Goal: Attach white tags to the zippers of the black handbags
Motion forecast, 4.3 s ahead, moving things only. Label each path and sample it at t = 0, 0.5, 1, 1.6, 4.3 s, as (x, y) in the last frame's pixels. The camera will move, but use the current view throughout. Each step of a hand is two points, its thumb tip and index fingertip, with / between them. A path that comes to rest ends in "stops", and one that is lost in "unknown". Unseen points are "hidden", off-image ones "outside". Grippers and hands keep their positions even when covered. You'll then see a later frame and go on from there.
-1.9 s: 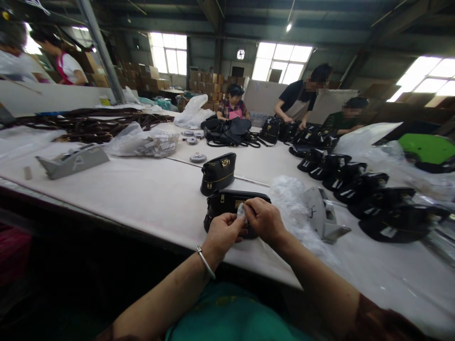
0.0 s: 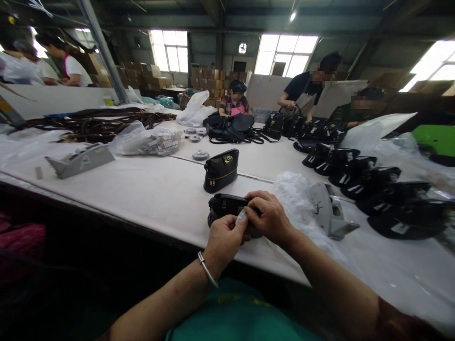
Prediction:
right hand: (247, 207)/(249, 213) (255, 213)/(249, 213) (250, 212)/(248, 214) (247, 213)/(248, 213) (246, 219)/(241, 221)

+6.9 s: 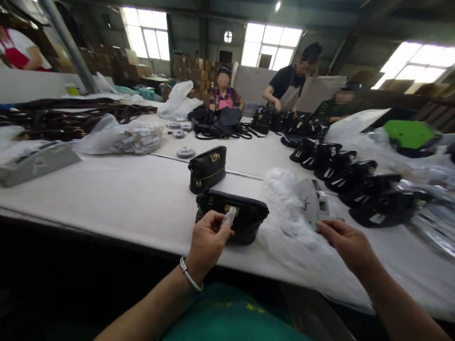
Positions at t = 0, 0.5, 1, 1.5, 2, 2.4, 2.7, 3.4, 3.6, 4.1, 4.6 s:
black handbag with gold hardware: (233, 215) (224, 218) (221, 218) (220, 218) (224, 218) (227, 218) (227, 219) (219, 224) (217, 223) (219, 221) (224, 217)
small white wrap tag: (230, 217) (229, 222) (227, 223) (225, 227) (227, 222) (229, 224) (229, 225) (228, 230) (227, 228) (226, 225) (227, 223)
left hand: (233, 220)/(229, 223) (229, 227)/(229, 231) (227, 227)/(227, 232) (227, 228)/(227, 235) (229, 226)/(227, 231) (232, 225)/(228, 229) (230, 228)/(224, 231) (231, 231)/(231, 236) (230, 229)/(231, 237) (229, 227)/(229, 236) (217, 234)/(218, 227)

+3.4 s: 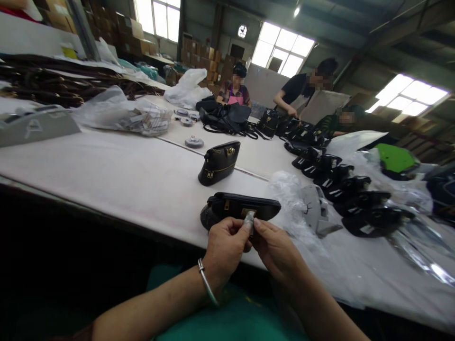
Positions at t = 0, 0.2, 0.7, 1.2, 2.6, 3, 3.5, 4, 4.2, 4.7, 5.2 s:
black handbag with gold hardware: (240, 215) (239, 214) (240, 213) (245, 209) (248, 208) (251, 205) (259, 206) (258, 204) (256, 203) (248, 203) (249, 205)
small white wrap tag: (249, 222) (249, 219) (247, 217) (249, 215) (259, 208) hidden hidden hidden hidden (255, 204) (253, 206)
left hand: (255, 223)/(251, 228) (255, 221)/(252, 229) (254, 218)/(249, 227) (238, 225)/(239, 218) (233, 202)/(229, 193) (235, 198)/(231, 197) (240, 203)/(246, 192) (235, 201)/(241, 194) (237, 200)/(236, 195) (236, 197)/(233, 191) (236, 195)/(232, 190)
right hand: (254, 220)/(247, 225) (250, 217)/(244, 221) (249, 215)/(245, 217) (276, 227)/(271, 222) (273, 221)/(270, 208) (247, 211)/(242, 206) (244, 201)/(241, 201) (244, 200)/(241, 198) (241, 203)/(239, 198) (301, 216)/(293, 213) (288, 203)/(285, 203)

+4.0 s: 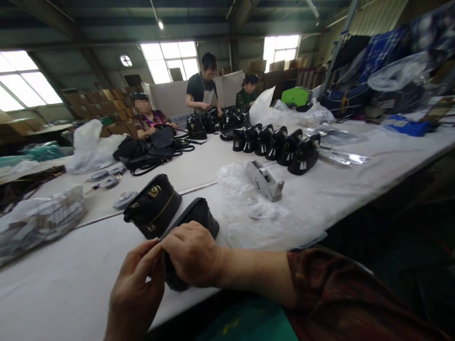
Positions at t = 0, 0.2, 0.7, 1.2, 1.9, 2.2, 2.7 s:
black handbag with gold hardware: (191, 239) (189, 238) (187, 241) (190, 240) (191, 240) (191, 245) (181, 255)
small white wrap tag: hidden hidden hidden (240, 191) (246, 201) (201, 229) (171, 242)
left hand: (162, 258)/(165, 246) (164, 255)/(164, 248) (165, 250)/(161, 245) (164, 249)/(160, 244) (168, 247)/(163, 242) (170, 249)/(172, 245) (168, 251)/(170, 243)
right hand: (167, 253)/(165, 251) (161, 262)/(161, 255) (252, 201)/(246, 202) (241, 194)/(239, 195) (249, 202)/(249, 198) (204, 228)/(207, 226) (174, 243)/(175, 245)

